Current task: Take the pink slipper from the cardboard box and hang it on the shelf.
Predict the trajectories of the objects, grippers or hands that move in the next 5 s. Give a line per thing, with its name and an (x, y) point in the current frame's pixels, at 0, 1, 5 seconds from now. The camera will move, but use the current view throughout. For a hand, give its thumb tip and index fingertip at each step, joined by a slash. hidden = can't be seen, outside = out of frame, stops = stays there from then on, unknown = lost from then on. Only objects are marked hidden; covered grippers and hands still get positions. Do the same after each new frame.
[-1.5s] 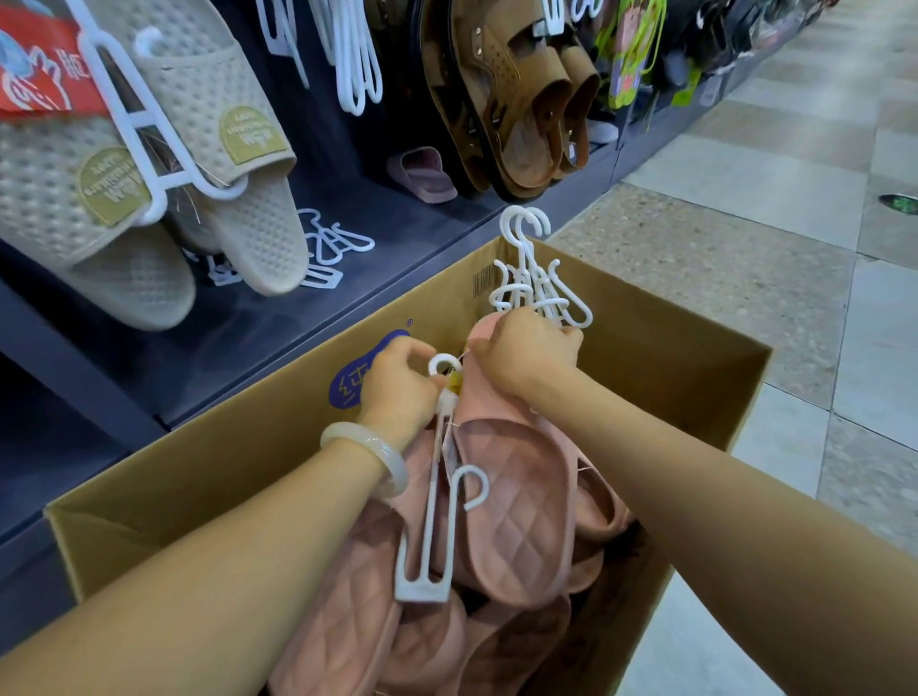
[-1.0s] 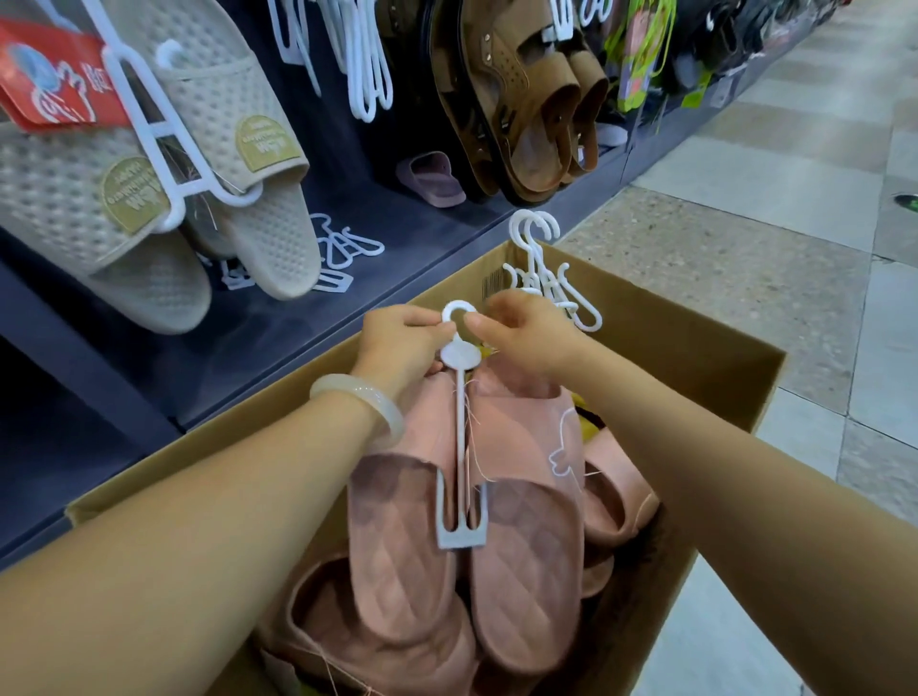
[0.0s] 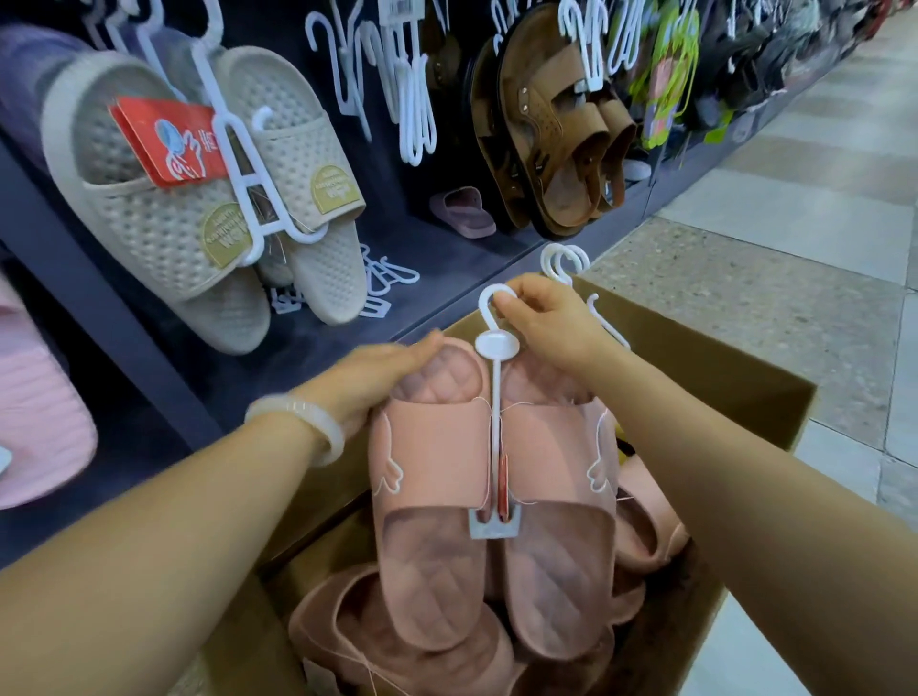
pair of pink slippers on a clip hanger: (495, 488) (534, 465) hidden
left hand: (457, 338)/(451, 369) (463, 356)/(477, 390) unknown
right hand: (495, 293)/(494, 312) (519, 225)/(534, 274) unknown

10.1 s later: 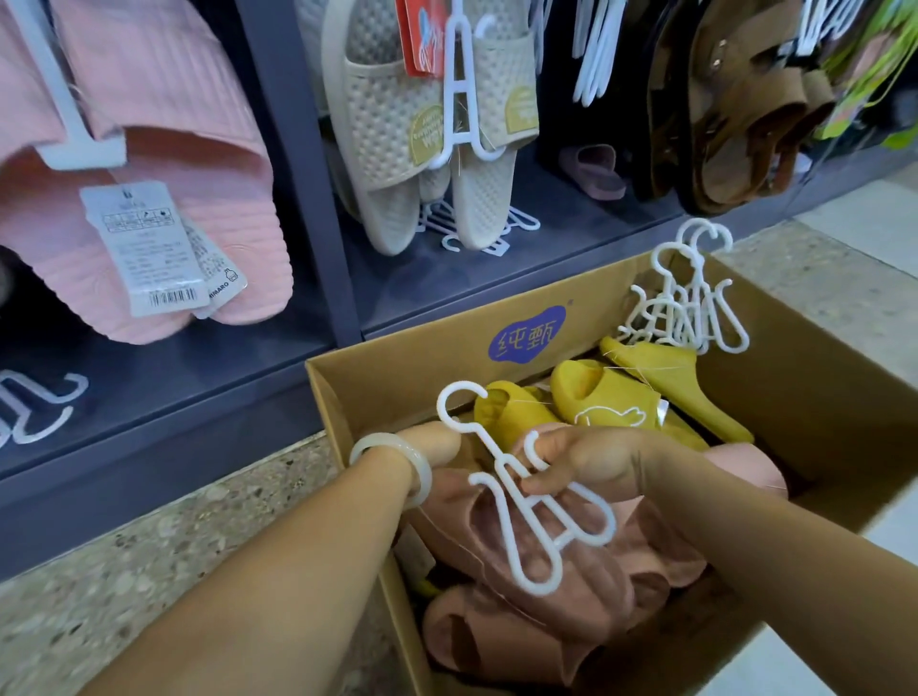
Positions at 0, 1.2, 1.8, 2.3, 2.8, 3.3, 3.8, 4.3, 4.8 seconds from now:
pink slipper: (516, 557) (536, 406) (535, 412) (563, 405) (539, 384) (522, 377) (553, 375) (588, 378) (624, 377)
pink slipper: (509, 639) (509, 639) (509, 639) (526, 609) (498, 556) (491, 559) (491, 559) (481, 545) (538, 454)
white plastic slipper hanger: (524, 495) (543, 481) (539, 470) (545, 447) (531, 426) (529, 433) (547, 422) (565, 408) (582, 417)
left hand: (457, 431)/(461, 453) (501, 369)/(520, 367) (495, 449)/(500, 405) (501, 421)/(507, 382) (486, 401)/(492, 365) (481, 403)/(497, 362) (488, 336)/(447, 358) (517, 476)/(497, 470) (494, 349)/(490, 375)
right hand: (512, 499)/(504, 492) (555, 470)/(533, 428) (543, 424)/(567, 441) (520, 546)/(516, 528) (473, 522)/(493, 509) (519, 384)/(542, 353) (545, 382)/(585, 389) (587, 387)/(619, 394) (612, 405)/(632, 409)

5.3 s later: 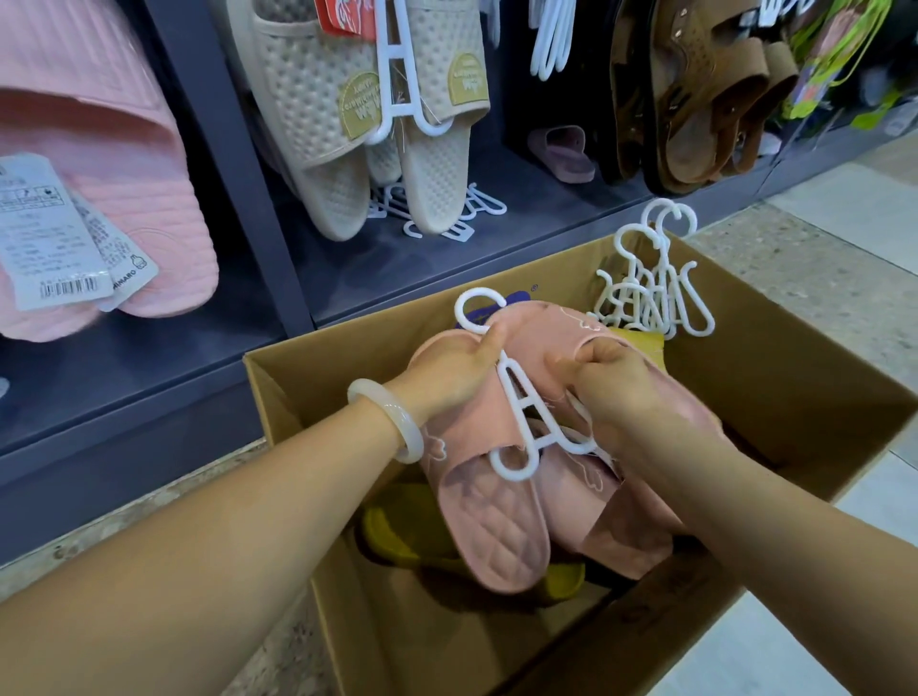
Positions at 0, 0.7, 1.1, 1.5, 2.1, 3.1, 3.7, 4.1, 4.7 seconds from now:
pink slipper: (567, 352) (542, 398) (528, 406) (540, 431) (513, 393) hidden hidden hidden hidden
pink slipper: (476, 459) (432, 431) (409, 439) (405, 440) (344, 396) hidden hidden hidden hidden
white plastic slipper hanger: (519, 390) (479, 381) (456, 383) (467, 389) (430, 341) hidden hidden hidden hidden
left hand: (502, 315)/(504, 369) (468, 287)/(452, 292) (416, 265)/(417, 292) (445, 250)/(440, 284) (443, 163)/(448, 196) unknown
right hand: (549, 356)/(559, 366) (527, 391)/(506, 375) (514, 410)/(490, 401) (548, 283)/(558, 271) (439, 192)/(421, 210) unknown

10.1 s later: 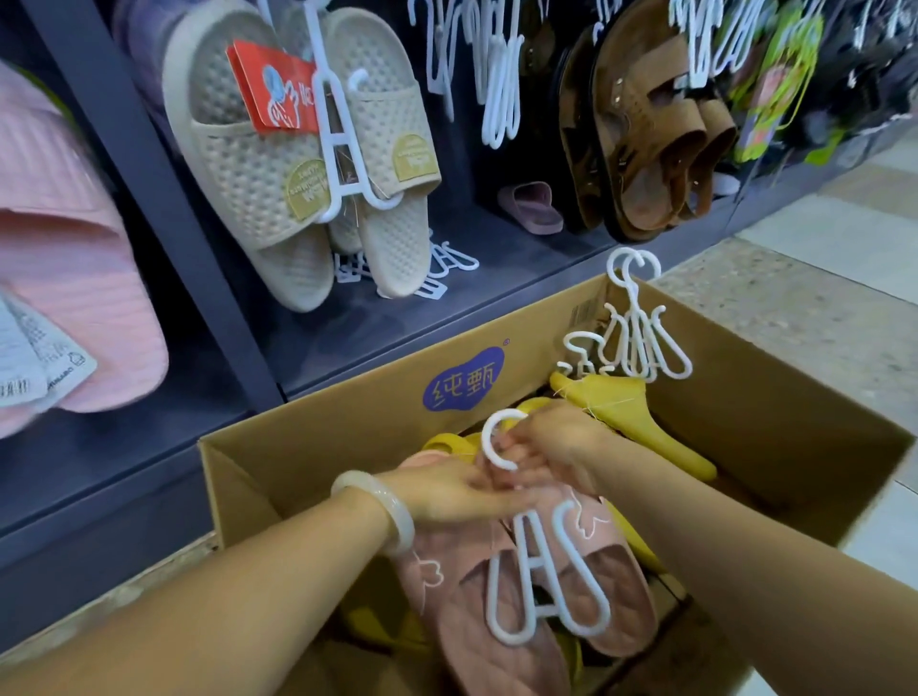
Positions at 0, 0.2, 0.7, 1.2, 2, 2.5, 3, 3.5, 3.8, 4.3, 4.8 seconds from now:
pink slipper: (591, 560) (593, 566) (583, 539) (561, 444) (579, 517) (571, 512) (550, 491) hidden hidden hidden hidden
pink slipper: (473, 588) (479, 587) (455, 578) (440, 563) (439, 546) (429, 518) (375, 508) outside hidden hidden hidden
white plastic slipper hanger: (531, 538) (530, 509) (496, 487) (505, 492) (509, 477) (502, 456) (460, 455) (165, 202) hidden hidden hidden
left hand: (542, 484)/(518, 507) (555, 560)/(536, 491) (513, 493)/(491, 488) (518, 494)/(488, 492) (521, 455)/(495, 453) (497, 423)/(456, 375) (492, 365)/(483, 379) outside unknown
right hand: (507, 444)/(493, 455) (498, 407)/(488, 418) (568, 509)/(550, 473) (554, 391)/(576, 402) (505, 365)/(507, 381) (521, 330)/(522, 364) (465, 293)/(474, 338) outside unknown

